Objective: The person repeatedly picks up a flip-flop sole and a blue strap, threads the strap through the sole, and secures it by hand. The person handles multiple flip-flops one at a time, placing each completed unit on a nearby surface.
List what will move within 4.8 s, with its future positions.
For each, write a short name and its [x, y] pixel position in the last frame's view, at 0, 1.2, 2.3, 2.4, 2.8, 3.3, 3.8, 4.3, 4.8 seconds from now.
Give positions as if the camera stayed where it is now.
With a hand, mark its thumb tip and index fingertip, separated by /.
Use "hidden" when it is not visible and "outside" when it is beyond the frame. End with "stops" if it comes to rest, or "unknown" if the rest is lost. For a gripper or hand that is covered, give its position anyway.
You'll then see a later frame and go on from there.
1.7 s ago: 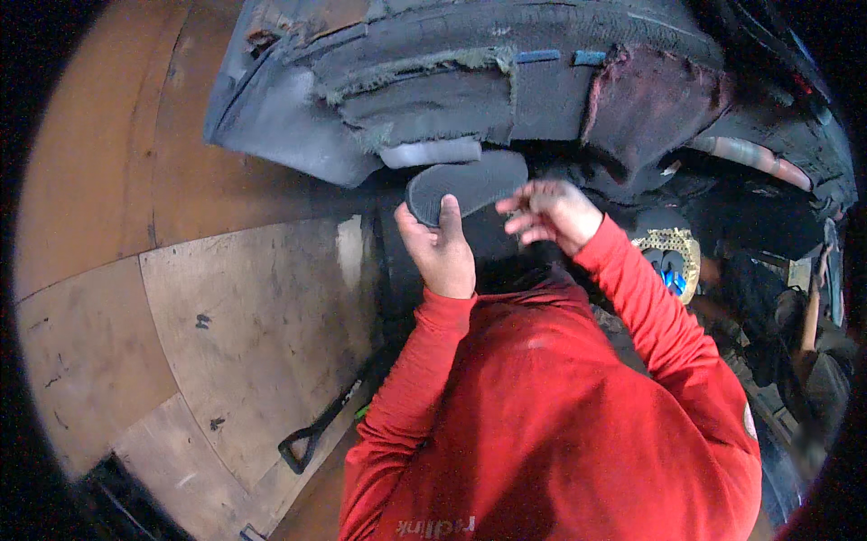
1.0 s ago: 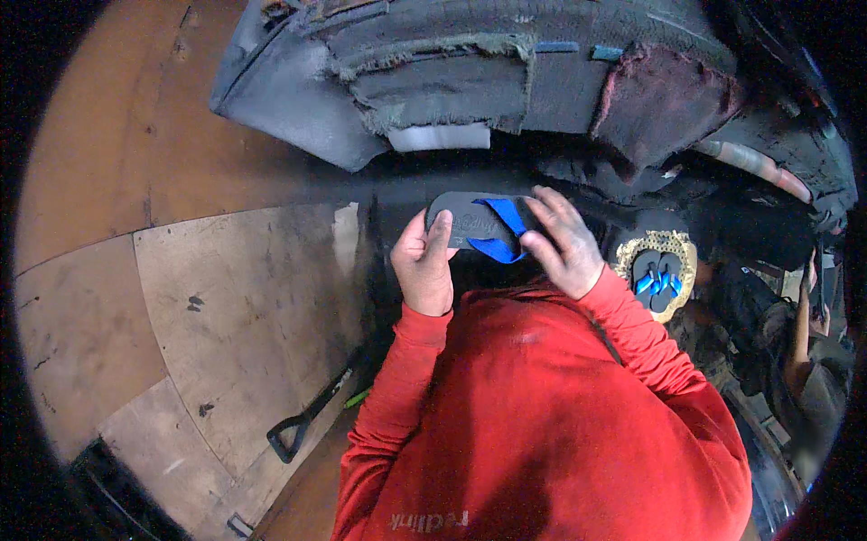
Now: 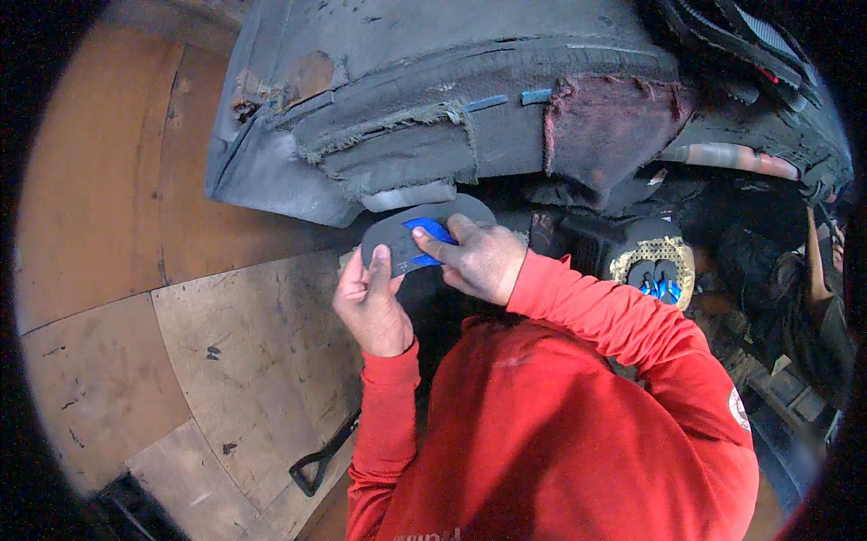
black flip-flop with blue strap: [424, 234] [372, 59] [317, 43] stops
black flip-flop with blue strap: hidden hidden [438, 311] [429, 295] [422, 243] [416, 245] [412, 243] [442, 235] [425, 250]
left hand: [381, 249]/[377, 235] [319, 179]/[352, 146] [398, 285]/[416, 272] [416, 275]/[421, 269] [430, 219]/[418, 210] [429, 221]/[422, 228] [427, 232]/[416, 224] [450, 215]/[444, 209] [431, 262]/[416, 237]

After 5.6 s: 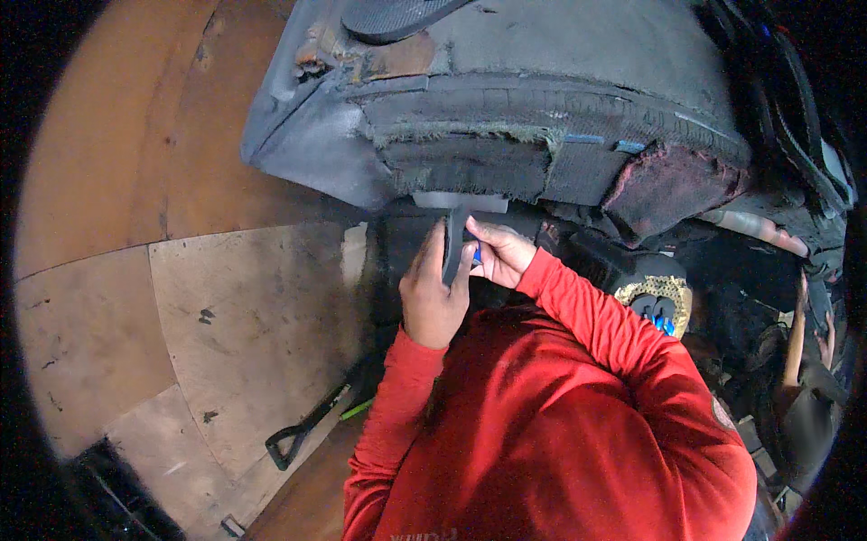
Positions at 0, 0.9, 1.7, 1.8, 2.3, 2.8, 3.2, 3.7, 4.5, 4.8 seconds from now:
black flip-flop with blue strap: [457, 246] [470, 246] [466, 245] [462, 247] [448, 291] [472, 245] [451, 263] [462, 282] [479, 263] [477, 240]
left hand: [465, 252]/[446, 223] [470, 242]/[455, 227] [461, 249]/[448, 228] [455, 254]/[439, 231] [459, 336]/[427, 293] [481, 236]/[466, 218] [439, 285]/[420, 260] [453, 330]/[433, 300] [492, 234]/[493, 212] [487, 257]/[463, 220]
right hand: [473, 215]/[449, 222] [499, 226]/[477, 238] [493, 220]/[478, 235] [487, 219]/[471, 233] [469, 259]/[452, 235] [494, 228]/[472, 237] [480, 237]/[479, 227] [480, 266]/[473, 229] [483, 265]/[472, 232] [485, 256]/[474, 237]

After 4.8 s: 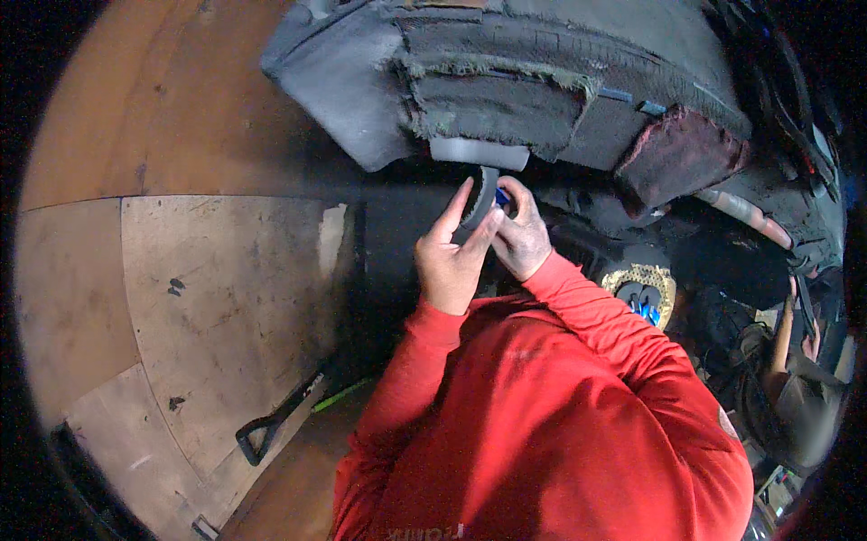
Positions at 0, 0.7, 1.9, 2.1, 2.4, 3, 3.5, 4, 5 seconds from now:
black flip-flop with blue strap: [480, 207] [467, 233] [496, 201] [480, 203] [466, 234] [482, 239] [485, 200] [472, 208] [462, 210]
left hand: [493, 223]/[468, 185] [477, 217]/[468, 188] [501, 221]/[482, 189] [486, 206]/[475, 179] [479, 224]/[471, 191] [489, 228]/[498, 199] [497, 202]/[475, 175] [483, 191]/[462, 189] [472, 208]/[452, 190]
right hand: [484, 227]/[477, 204] [469, 274]/[452, 206] [498, 227]/[490, 199] [475, 245]/[478, 205] [465, 282]/[470, 187] [483, 252]/[485, 204] [489, 218]/[484, 200] [467, 264]/[460, 244] [488, 189]/[474, 177]

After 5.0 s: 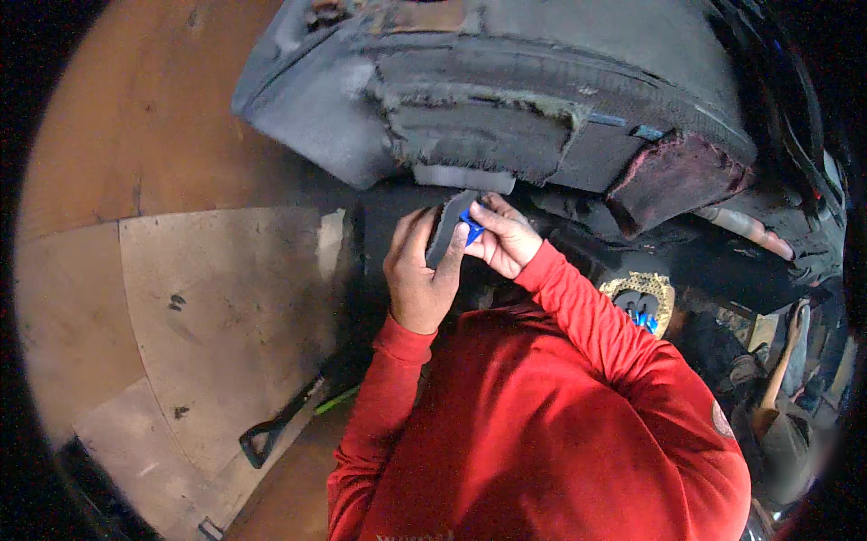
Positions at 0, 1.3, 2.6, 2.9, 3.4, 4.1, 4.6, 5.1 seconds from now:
black flip-flop with blue strap: [452, 229] [459, 277] [463, 226] [450, 267] [461, 270] [449, 280] [474, 225] [448, 274]
left hand: [461, 230]/[441, 211] [448, 319]/[429, 289] [449, 223]/[443, 214] [449, 292]/[430, 261] [463, 325]/[435, 296] [472, 249]/[464, 215] [481, 250]/[461, 202] [463, 242]/[446, 200]
right hand: [479, 206]/[466, 192] [481, 254]/[468, 217] [483, 212]/[479, 204] [469, 248]/[462, 217] [477, 267]/[475, 216] [464, 289]/[448, 223] [470, 276]/[466, 224] [456, 295]/[440, 254]

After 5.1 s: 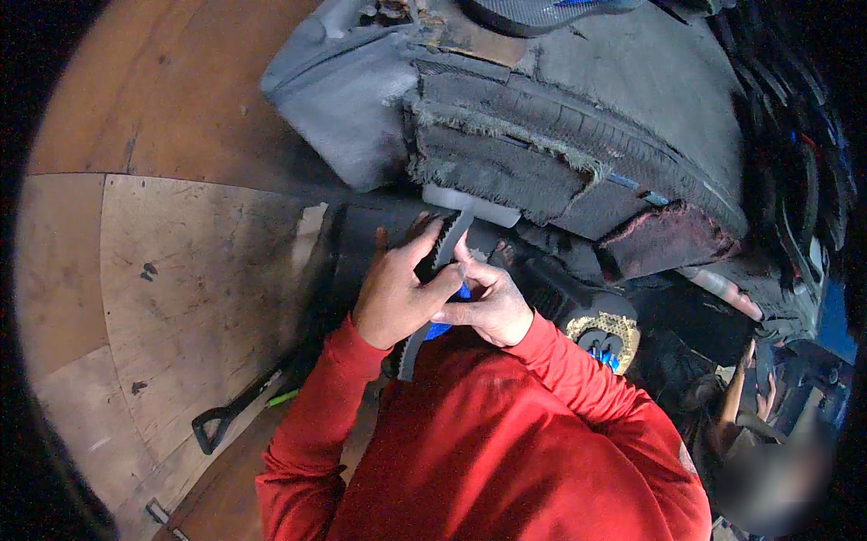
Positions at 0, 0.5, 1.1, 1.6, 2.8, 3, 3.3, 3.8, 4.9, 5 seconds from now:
black flip-flop with blue strap: [433, 293] [454, 278] [466, 249] [462, 254] [472, 289] [506, 254] [425, 256] [447, 291] [433, 283] [451, 284]
left hand: [453, 264]/[443, 220] [478, 241]/[478, 226] [477, 265]/[466, 221] [482, 225]/[461, 220] [387, 272]/[412, 258] [457, 268]/[452, 242] [412, 306]/[393, 265] [443, 259]/[447, 244] [420, 341]/[395, 318] [423, 331]/[410, 311]
right hand: [437, 315]/[429, 272] [467, 263]/[459, 228] [461, 294]/[460, 252] [455, 285]/[451, 253] [465, 320]/[479, 280] [544, 263]/[534, 243] [472, 246]/[445, 232] [474, 258]/[461, 249] [469, 235]/[450, 231] [472, 240]/[454, 238]

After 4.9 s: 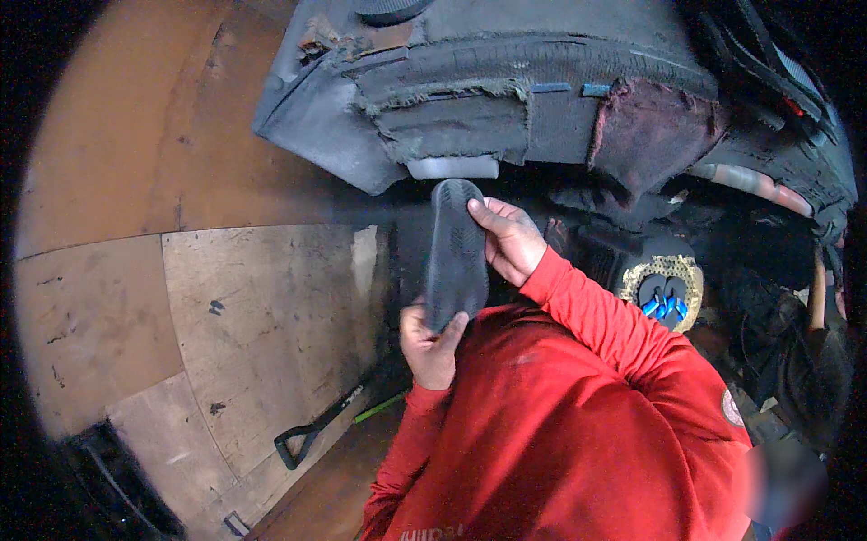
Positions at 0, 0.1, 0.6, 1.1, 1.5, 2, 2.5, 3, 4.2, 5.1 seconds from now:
black flip-flop with blue strap: [392, 9] [392, 9] [392, 9] [392, 9] [392, 9] [392, 9] [392, 9] [392, 9] [392, 9] [413, 24]
black flip-flop with blue strap: [457, 254] [473, 252] [493, 224] [292, 271] [579, 108] [585, 134] [494, 246] [473, 215] [450, 265] [597, 110]
left hand: [458, 312]/[433, 296] [461, 302]/[447, 289] [473, 203]/[463, 199] [362, 341]/[324, 337] [538, 196]/[520, 138] [552, 216]/[541, 190] [473, 223]/[469, 211] [467, 199]/[456, 187] [445, 334]/[422, 320] [430, 81]/[375, 34]
right hand: [476, 202]/[459, 204] [480, 206]/[465, 209] [514, 284]/[507, 286] [495, 304]/[458, 261] [605, 166]/[586, 151] [618, 191]/[633, 152] [504, 287]/[500, 226] [472, 246]/[470, 199] [484, 299]/[436, 302] [609, 184]/[588, 168]

